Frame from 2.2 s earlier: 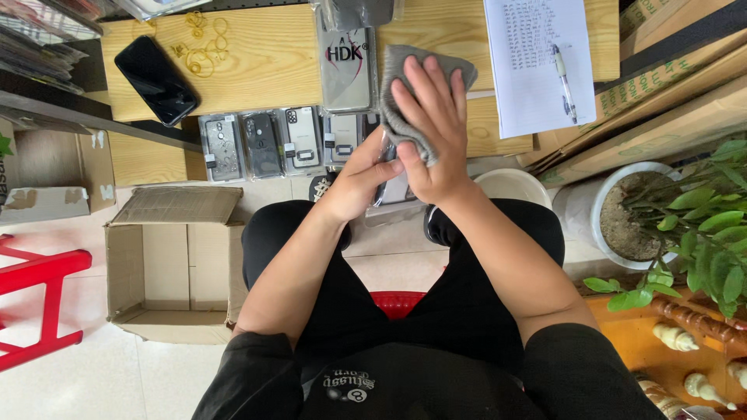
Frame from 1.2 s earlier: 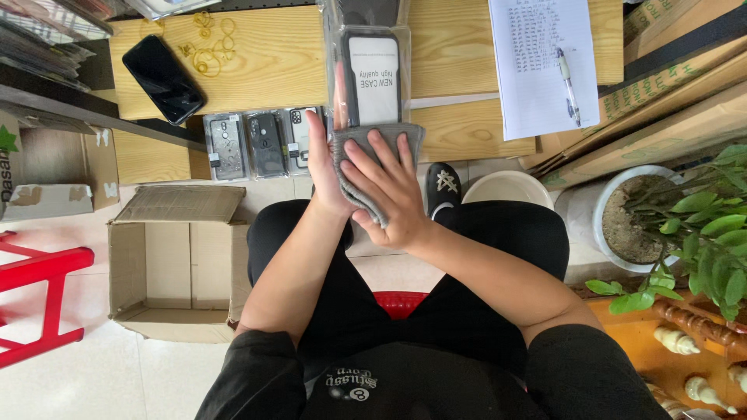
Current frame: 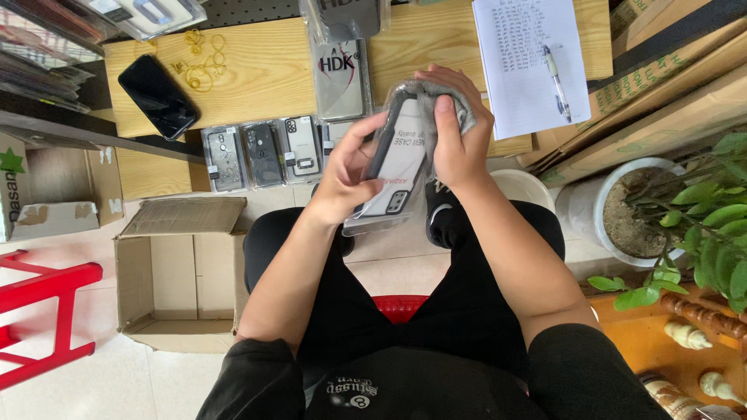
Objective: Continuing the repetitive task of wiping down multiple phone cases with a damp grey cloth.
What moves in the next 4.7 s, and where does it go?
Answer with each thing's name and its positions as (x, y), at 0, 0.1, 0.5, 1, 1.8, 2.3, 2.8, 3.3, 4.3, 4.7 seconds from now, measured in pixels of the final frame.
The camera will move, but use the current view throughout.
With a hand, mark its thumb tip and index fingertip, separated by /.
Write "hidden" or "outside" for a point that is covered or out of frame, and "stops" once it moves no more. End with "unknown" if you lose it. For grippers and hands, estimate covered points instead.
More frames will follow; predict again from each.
grey cloth: (449, 111) (447, 108) (441, 108) (362, 159) (368, 157) (428, 90) (356, 181) (390, 123) (344, 175) (383, 119)
bagged clear phone case with black rim: (397, 154) (392, 152) (372, 132) (348, 120) (399, 108) (395, 166) (352, 113) (392, 130) (313, 113) (367, 133)
left hand: (387, 187)/(389, 123) (381, 184)/(380, 118) (358, 162)/(348, 132) (336, 135)/(335, 132) (325, 146)/(370, 103) (376, 195)/(392, 114) (302, 142)/(322, 88) (365, 174)/(370, 119) (308, 170)/(322, 126) (368, 187)/(364, 114)
right hand: (445, 100)/(421, 85) (450, 93)/(427, 79) (473, 77)/(477, 73) (381, 183)/(346, 154) (353, 212)/(334, 155) (422, 112)/(433, 53) (344, 246)/(330, 183) (373, 174)/(373, 112) (338, 221)/(331, 172) (382, 161)/(378, 100)

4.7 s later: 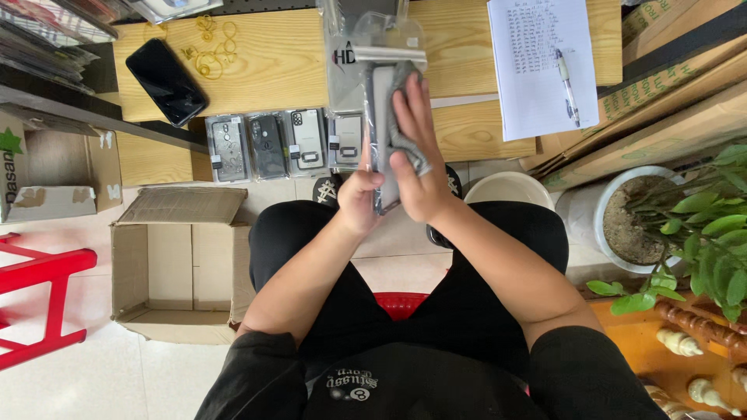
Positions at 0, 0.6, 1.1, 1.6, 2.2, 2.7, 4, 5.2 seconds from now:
grey cloth: (403, 117) (450, 111) (354, 158) (377, 159) (368, 171) (464, 89) (414, 134) (413, 116)
bagged clear phone case with black rim: (383, 131) (359, 115) (333, 102) (301, 100) (333, 105) (417, 154) (396, 156) (390, 156)
left hand: (382, 185)/(380, 111) (333, 158)/(357, 101) (299, 133)/(359, 88) (269, 133)/(303, 64) (311, 157)/(327, 93) (387, 200)/(404, 118) (395, 162)/(415, 149) (392, 155)/(401, 118)
right hand: (399, 159)/(398, 98) (454, 129)/(438, 86) (355, 225)/(326, 193) (391, 187)/(367, 174) (359, 207)/(358, 151) (467, 109)/(470, 53) (392, 201)/(372, 138) (413, 131)/(410, 89)

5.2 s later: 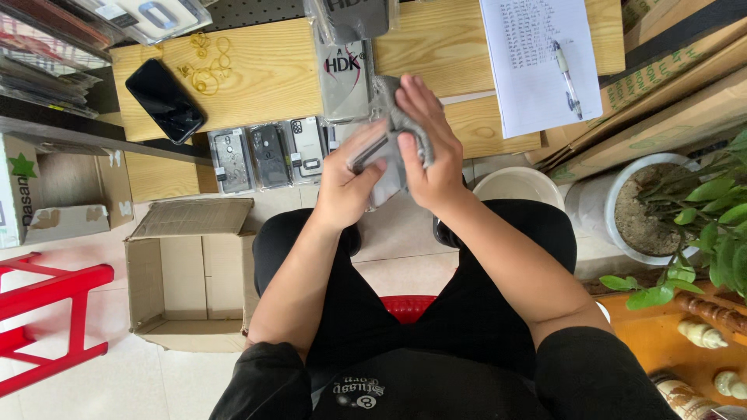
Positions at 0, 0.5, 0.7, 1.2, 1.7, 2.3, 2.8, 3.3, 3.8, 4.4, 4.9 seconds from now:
grey cloth: (403, 123) (370, 147) (380, 140) (419, 114) (392, 127) (395, 131) (407, 120) (385, 139) (414, 113) (384, 132) (396, 122)
bagged clear phone case with black rim: (383, 163) (377, 153) (382, 159) (395, 187) (390, 202) (385, 205) (368, 190) (377, 181) (390, 190) (386, 205) (364, 200)
left hand: (386, 161)/(391, 125) (398, 151)/(357, 94) (382, 166)/(360, 119) (391, 183)/(392, 111) (387, 173)/(390, 128) (391, 180)/(392, 141) (374, 181)/(365, 102) (367, 167)/(351, 96) (383, 189)/(385, 107) (383, 180)/(384, 121) (353, 191)/(362, 102)
right hand: (403, 137)/(399, 95) (380, 192)/(361, 145) (375, 182)/(358, 138) (423, 104)/(405, 113) (379, 176)/(356, 140) (375, 181)/(356, 138) (415, 140)/(397, 110) (400, 169)/(384, 124) (412, 123)/(408, 97) (385, 197)/(357, 139) (400, 160)/(393, 115)

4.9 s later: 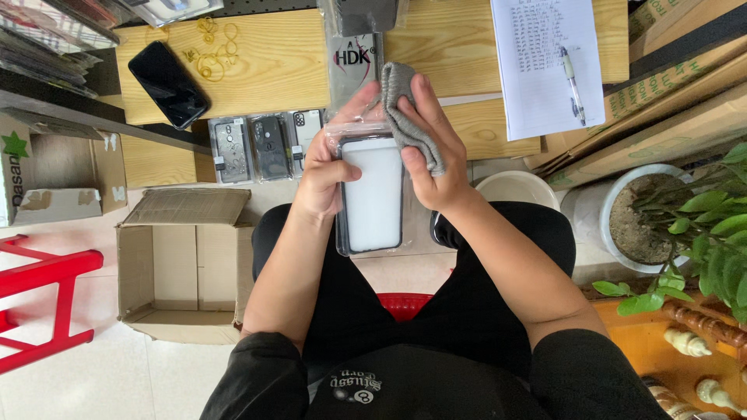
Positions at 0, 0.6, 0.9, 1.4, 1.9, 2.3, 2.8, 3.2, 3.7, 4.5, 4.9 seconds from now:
grey cloth: (409, 114) (416, 105) (379, 141) (382, 176) (386, 121) (362, 151) (376, 142) (353, 162) (377, 168) (396, 148) (435, 106)
bagged clear phone case with black rim: (371, 191) (377, 168) (341, 149) (298, 121) (381, 183) (352, 129) (364, 104) (307, 97) (274, 98) (305, 97) (365, 118)
left hand: (361, 182)/(374, 93) (363, 154)/(359, 77) (321, 132)/(302, 61) (261, 113)/(212, 47) (343, 106)/(369, 70) (290, 96)/(332, 60) (310, 121)/(362, 101) (266, 99)/(295, 72) (218, 107)/(235, 58) (339, 123)/(339, 107) (391, 145)/(393, 128)
right hand: (411, 153)/(406, 107) (412, 141)/(416, 91) (372, 173)/(373, 128) (400, 150)/(409, 180) (364, 183)/(352, 128) (345, 215)/(327, 171) (351, 209)/(331, 166) (345, 227)/(324, 199) (400, 164)/(401, 183) (396, 156)/(398, 119) (435, 114)/(440, 75)

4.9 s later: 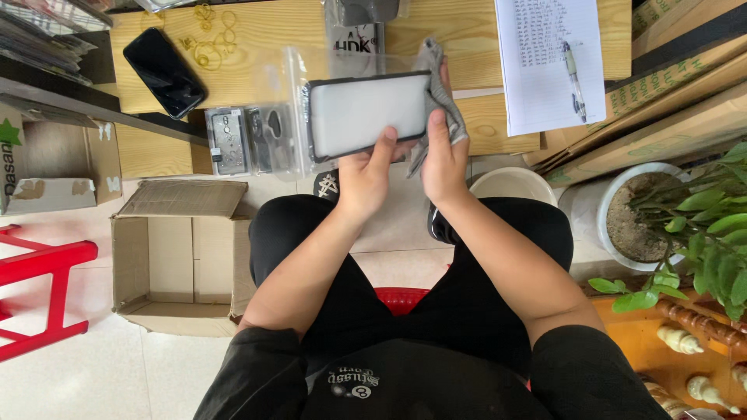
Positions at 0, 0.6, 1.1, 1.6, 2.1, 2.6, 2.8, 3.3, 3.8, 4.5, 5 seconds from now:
grey cloth: (438, 103) (386, 126) (414, 127) (444, 101) (427, 121) (440, 110) (446, 105) (448, 104) (509, 71) (505, 80) (510, 88)
bagged clear phone case with black rim: (366, 113) (327, 92) (278, 90) (300, 133) (332, 116) (372, 58) (369, 48) (371, 61) (300, 360) stops
bagged solid black phone case: (392, 135) (392, 135) (392, 135) (392, 135) (392, 135) (392, 135) (392, 135) (392, 135) (392, 135) (402, 134) (427, 144)
left hand: (393, 141)/(395, 124) (350, 108)/(357, 105) (307, 112)/(305, 103) (301, 125)/(304, 82) (286, 95)/(342, 94) (334, 70)/(314, 43) (330, 61)/(320, 50) (335, 64)/(324, 51) (375, 107)/(375, 102) (395, 160)/(401, 172) (426, 172)/(407, 168)
right hand: (438, 110)/(444, 71) (391, 185)/(375, 133) (440, 115)/(415, 113) (471, 77)/(470, 110) (453, 84)/(449, 90) (469, 73)/(456, 93) (471, 69)/(474, 104) (471, 70)/(478, 109) (567, 36)/(531, 29) (570, 37)/(542, 36) (573, 50)/(544, 43)

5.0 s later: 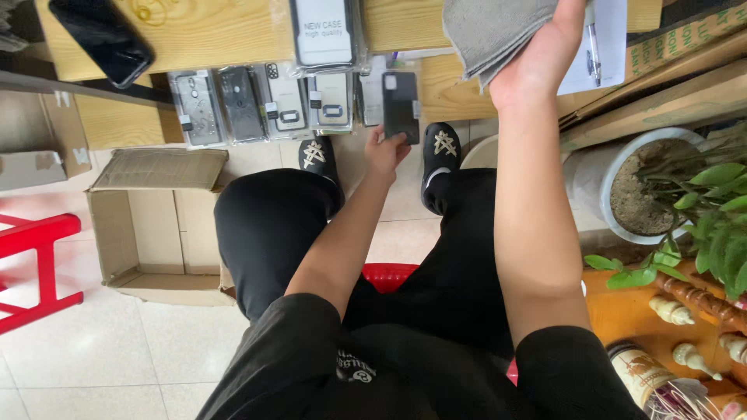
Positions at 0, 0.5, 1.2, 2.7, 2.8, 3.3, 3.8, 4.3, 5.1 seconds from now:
grey cloth: (493, 35) (452, 145) (429, 219) (353, 314) (399, 292) (333, 269) (354, 298) (414, 266) (386, 252)
bagged solid black phone case: (400, 107) (385, 176) (373, 265) (298, 248) (303, 251) (324, 294) (324, 247) (287, 248) (296, 250)
left hand: (406, 135)/(385, 131) (391, 218)/(380, 190) (379, 293)/(374, 261) (297, 246)/(290, 189) (301, 244)/(289, 187) (309, 278)/(339, 224) (307, 245)/(308, 194) (309, 244)/(273, 195) (315, 246)/(270, 189)
right hand: outside (499, 133)/(473, 125) (435, 205)/(429, 196) (360, 345)/(346, 302) (402, 290)/(405, 255) (308, 335)/(289, 279) (329, 357)/(310, 319) (443, 275)/(430, 233) (400, 244)/(393, 235)

